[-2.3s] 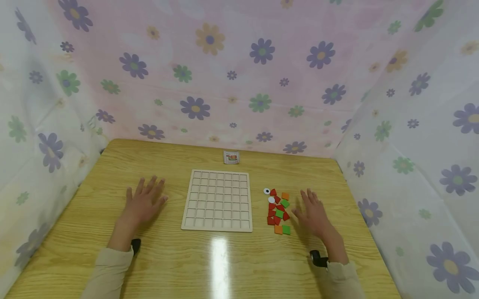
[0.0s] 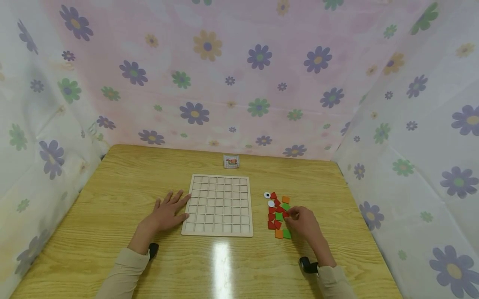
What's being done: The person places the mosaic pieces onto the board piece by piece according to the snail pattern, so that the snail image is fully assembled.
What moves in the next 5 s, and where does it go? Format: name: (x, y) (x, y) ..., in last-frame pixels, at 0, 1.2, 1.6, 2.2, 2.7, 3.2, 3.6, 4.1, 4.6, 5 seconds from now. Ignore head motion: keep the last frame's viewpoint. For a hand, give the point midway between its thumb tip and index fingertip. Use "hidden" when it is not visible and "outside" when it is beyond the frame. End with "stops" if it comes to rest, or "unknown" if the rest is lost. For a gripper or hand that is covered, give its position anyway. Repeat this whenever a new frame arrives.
red quarter-circle mosaic piece: (286, 214) (284, 212) (280, 209) (277, 209) (273, 207) (268, 208) (263, 208) (256, 210) (248, 210) (244, 206)
right hand: (292, 218) (289, 216) (286, 214) (281, 209) (275, 209) (268, 211) (265, 211) (261, 208) (252, 210) (249, 207)

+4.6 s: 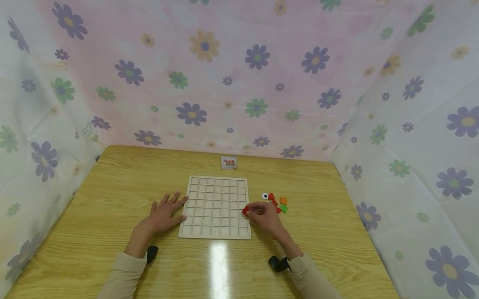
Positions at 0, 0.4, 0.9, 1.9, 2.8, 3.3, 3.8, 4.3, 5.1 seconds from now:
red quarter-circle mosaic piece: (245, 212) (242, 207) (238, 201) (234, 196) stops
right hand: (250, 212) (247, 208) (243, 200) (238, 195) stops

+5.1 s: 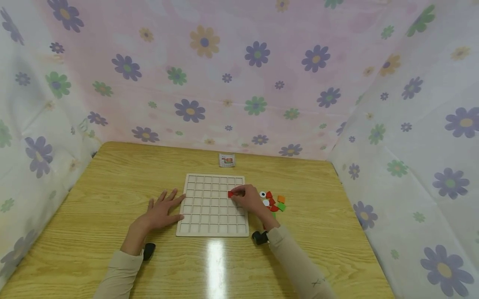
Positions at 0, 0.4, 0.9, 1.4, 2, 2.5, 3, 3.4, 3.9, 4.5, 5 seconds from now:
right hand: (235, 196) (239, 196) (250, 207) (268, 215) (288, 209) (290, 199) (287, 200) (288, 201) (287, 200) (286, 198) (284, 196)

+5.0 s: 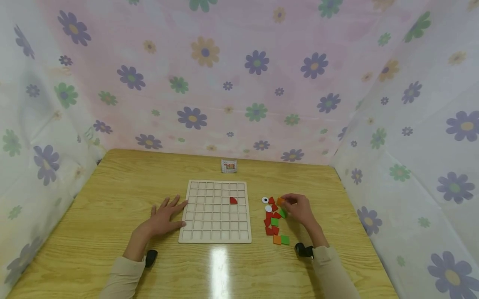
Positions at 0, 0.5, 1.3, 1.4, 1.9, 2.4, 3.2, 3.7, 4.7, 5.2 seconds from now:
orange square mosaic piece: (281, 201) (277, 201) (260, 210) (259, 210) (249, 212) (244, 211) (237, 211) (236, 206) (231, 202) (229, 201)
right hand: (286, 201) (283, 200) (268, 209) (266, 210) (255, 212) (250, 212) (243, 210) (242, 207) (237, 202) (236, 200)

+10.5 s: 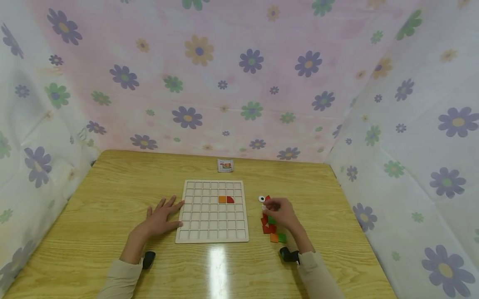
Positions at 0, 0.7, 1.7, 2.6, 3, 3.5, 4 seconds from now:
small red mosaic piece: (264, 221) (263, 216) (260, 212) (257, 214) (254, 211) (248, 206) (240, 210)
right hand: (267, 209) (270, 217) (262, 216) (259, 217) (257, 211) (253, 208) (245, 208)

